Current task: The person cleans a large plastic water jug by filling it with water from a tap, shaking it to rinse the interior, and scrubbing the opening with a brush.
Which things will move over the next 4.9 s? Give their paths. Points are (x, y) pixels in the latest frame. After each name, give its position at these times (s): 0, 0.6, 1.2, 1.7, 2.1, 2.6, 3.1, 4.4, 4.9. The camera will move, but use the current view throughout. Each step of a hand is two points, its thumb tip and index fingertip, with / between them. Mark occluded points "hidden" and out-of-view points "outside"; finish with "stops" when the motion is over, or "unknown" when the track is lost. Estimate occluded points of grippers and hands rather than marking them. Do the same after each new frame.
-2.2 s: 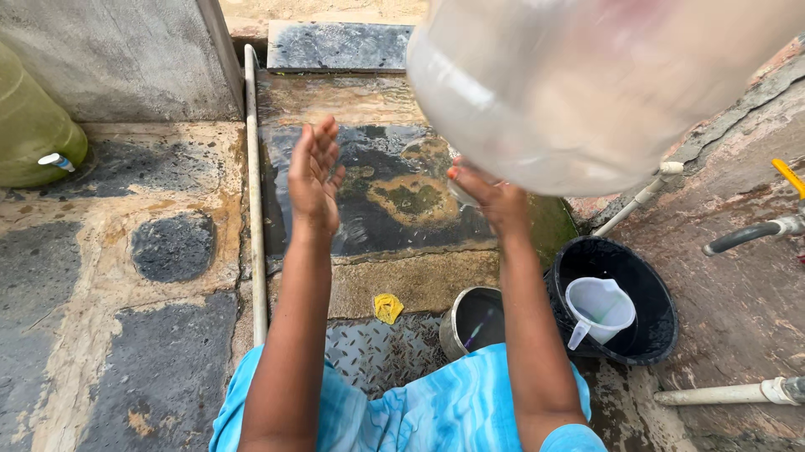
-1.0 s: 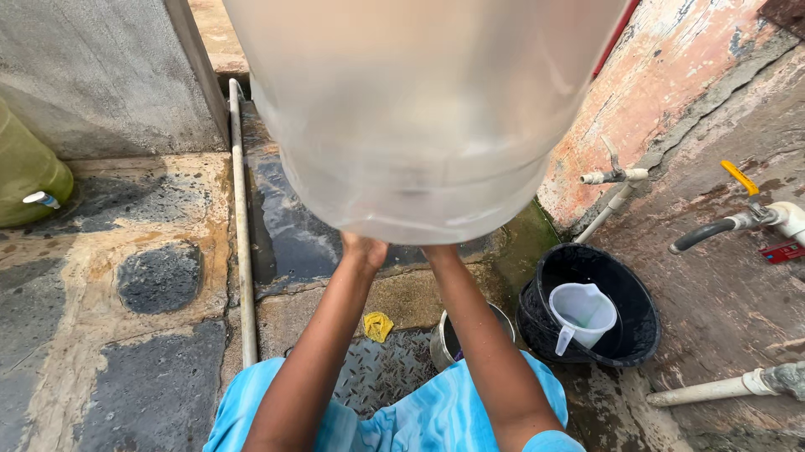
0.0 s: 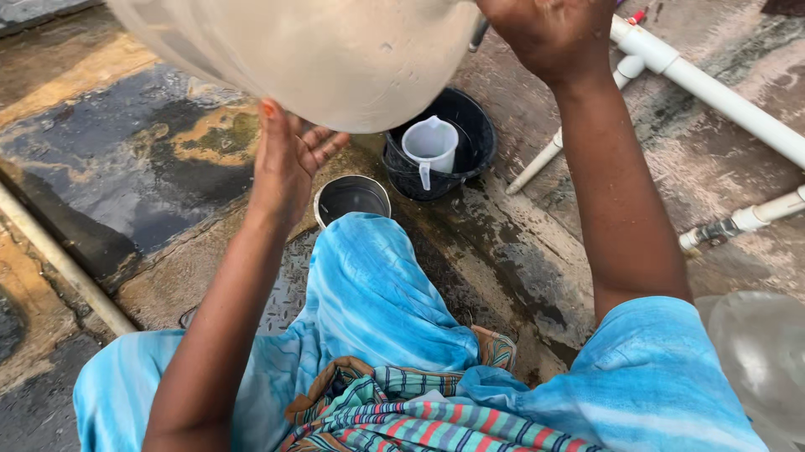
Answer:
large clear plastic water jug: (314, 53) (584, 227) (593, 317) hidden hidden hidden hidden hidden hidden
large cloudy white plastic water jug: hidden hidden hidden outside outside outside hidden (194, 210) (202, 207)
purple and teal toothbrush: (317, 217) (317, 217) (317, 217) (317, 217) (317, 217) (317, 217) (328, 216) outside (21, 83)
left hand: (269, 111)/(279, 80) (572, 283)/(569, 179) (569, 359)/(599, 318) (176, 407)/(97, 388) unknown

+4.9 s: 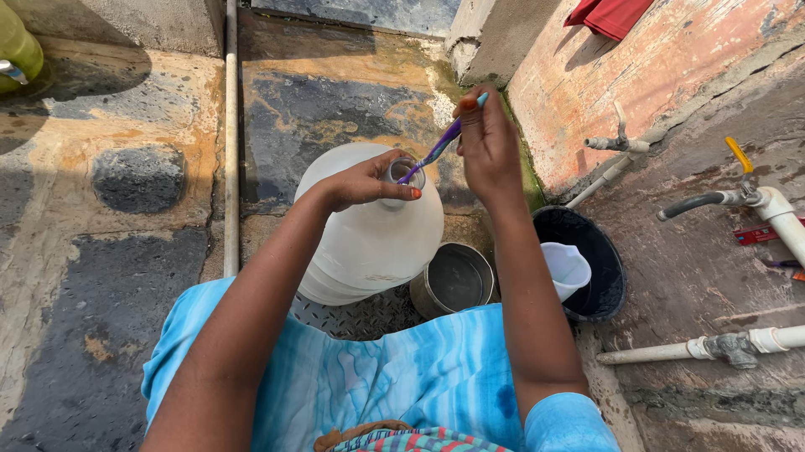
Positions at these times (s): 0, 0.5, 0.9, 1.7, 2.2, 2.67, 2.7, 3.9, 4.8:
large cloudy white plastic water jug: (367, 226) (367, 218) (369, 209) (366, 207) (366, 207) (366, 203) (367, 204) (369, 208) (371, 201)
purple and teal toothbrush: (441, 143) (441, 143) (418, 150) (407, 150) (411, 152) (399, 162) (401, 163) (404, 164) (414, 150)
right hand: (457, 104)/(454, 118) (455, 115)/(454, 127) (426, 114)/(431, 128) (422, 114)/(419, 129) (428, 114)/(421, 133) (409, 132)/(407, 152) (408, 131)/(407, 152) (418, 131)/(413, 150) (431, 114)/(426, 125)

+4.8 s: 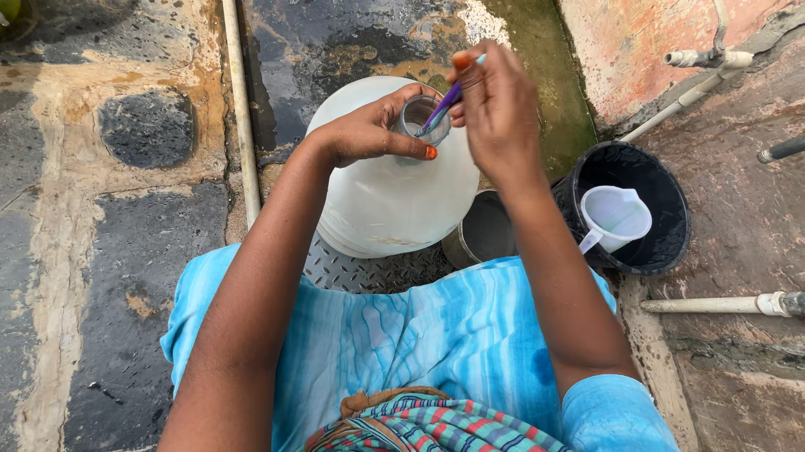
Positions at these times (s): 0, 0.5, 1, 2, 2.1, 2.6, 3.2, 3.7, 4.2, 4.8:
purple and teal toothbrush: (445, 103) (440, 117) (450, 114) (422, 121) (415, 139) (414, 140) (419, 142) (430, 119) (425, 144) (430, 138)
left hand: (428, 160)/(444, 107) (420, 168)/(442, 112) (417, 168)/(445, 113) (393, 172)/(431, 109) (399, 171)/(434, 104) (397, 171)/(429, 118) (403, 179)/(432, 127) (410, 172)/(443, 116) (419, 173)/(443, 122) (418, 162)/(444, 110)
right hand: (470, 58)/(462, 70) (458, 67)/(460, 86) (460, 59)/(463, 82) (438, 67)/(440, 84) (415, 79)/(424, 95) (414, 86)/(424, 103) (416, 90)/(424, 104) (448, 87)/(437, 97) (419, 104)/(427, 110) (426, 90)/(430, 100)

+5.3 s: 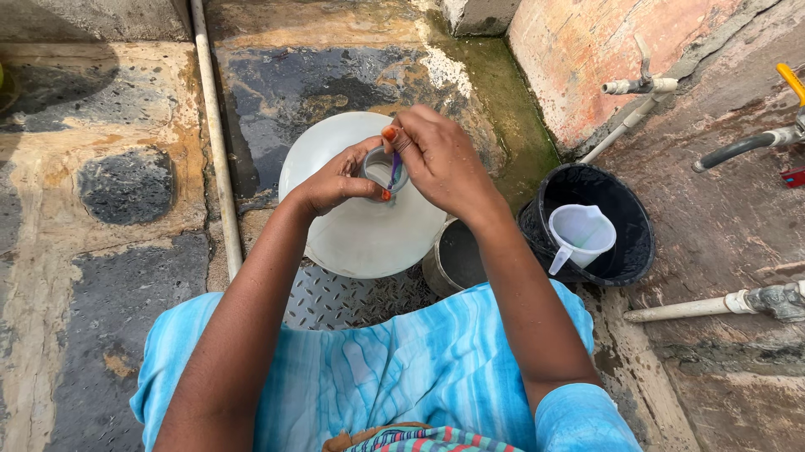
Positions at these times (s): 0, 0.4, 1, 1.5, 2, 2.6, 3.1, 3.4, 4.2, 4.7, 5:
large cloudy white plastic water jug: (364, 197) (362, 196) (360, 192) (355, 188) (346, 201) (350, 202) stops
purple and teal toothbrush: (396, 164) (379, 171) (383, 149) (395, 142) (379, 155) (389, 150) (391, 154) (387, 161) (393, 164) (367, 175) (376, 164)
left hand: (380, 197)/(401, 152) (374, 193)/(398, 144) (371, 190)/(398, 147) (403, 187)/(378, 130) (388, 196)/(387, 138) (374, 196)/(396, 150) (380, 199)/(398, 149) (381, 201)/(399, 150) (382, 203)/(402, 156) (379, 202)/(392, 165) (383, 206)/(398, 169)
right hand: (391, 123)/(396, 131) (378, 125)/(389, 140) (386, 113)/(387, 118) (404, 110)/(408, 119) (386, 125)/(387, 134) (396, 113)/(398, 122) (398, 117)/(406, 129) (395, 130)/(401, 135) (397, 132)/(403, 144) (371, 164)/(369, 154) (372, 166)/(372, 158)

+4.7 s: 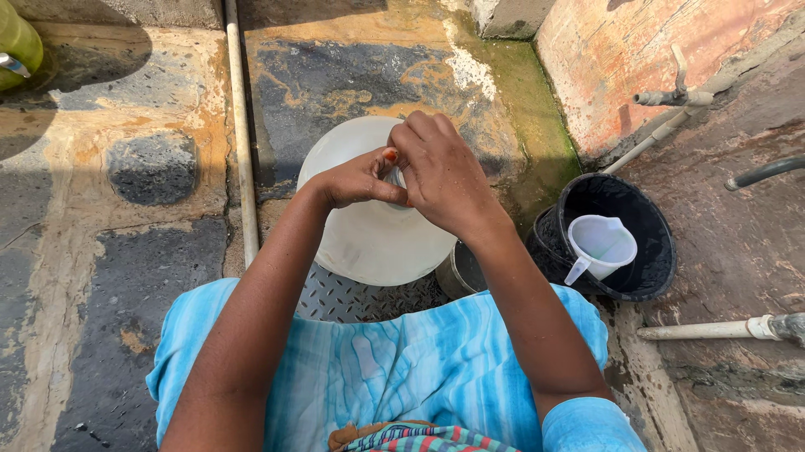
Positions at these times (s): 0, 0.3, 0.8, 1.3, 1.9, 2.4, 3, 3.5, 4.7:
purple and teal toothbrush: (399, 173) (408, 162) (422, 145) (415, 146) (405, 154) (427, 146) (445, 157) (438, 161) (404, 187)
left hand: (405, 201)/(420, 164) (409, 205)/(426, 169) (440, 195)/(410, 125) (392, 227)/(389, 134) (392, 208)/(390, 137) (385, 209)/(394, 140) (387, 210)/(399, 140) (386, 212)/(398, 142) (391, 215)/(403, 152)
right hand: (404, 163)/(402, 152) (405, 164)/(405, 156) (450, 106)/(437, 126) (435, 113)/(426, 124) (407, 128)/(408, 136) (437, 108)/(434, 122) (462, 117)/(461, 136) (445, 133)/(450, 145) (395, 136)/(407, 143)

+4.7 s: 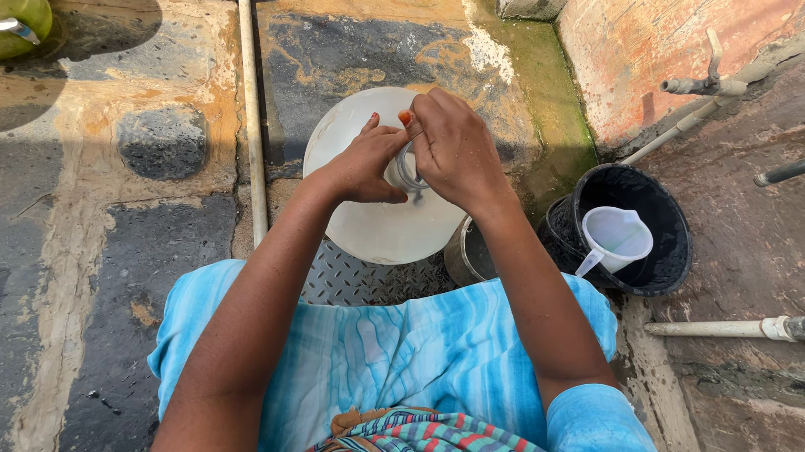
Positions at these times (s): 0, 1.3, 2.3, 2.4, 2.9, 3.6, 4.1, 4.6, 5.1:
large cloudy white plastic water jug: (386, 177) (388, 161) (385, 160) (384, 160) (386, 160) (382, 162) (370, 167) (373, 175) (374, 178)
purple and teal toothbrush: (416, 173) (431, 140) (429, 143) (451, 132) (444, 134) (458, 139) (457, 132) (453, 131) (415, 144)
left hand: (401, 201)/(416, 137) (405, 192)/(418, 121) (392, 185)/(412, 116) (393, 184)/(412, 120) (395, 183)/(413, 120) (400, 185)/(408, 119) (396, 183)/(404, 121) (397, 187)/(416, 133) (395, 195)/(415, 135)
right hand: (409, 119)/(421, 127) (433, 94)/(433, 111) (435, 99)/(436, 108) (466, 97)/(465, 108) (455, 98)/(460, 111) (473, 102)/(474, 120) (482, 99)/(474, 117) (479, 86)/(471, 110) (414, 129)/(419, 128)

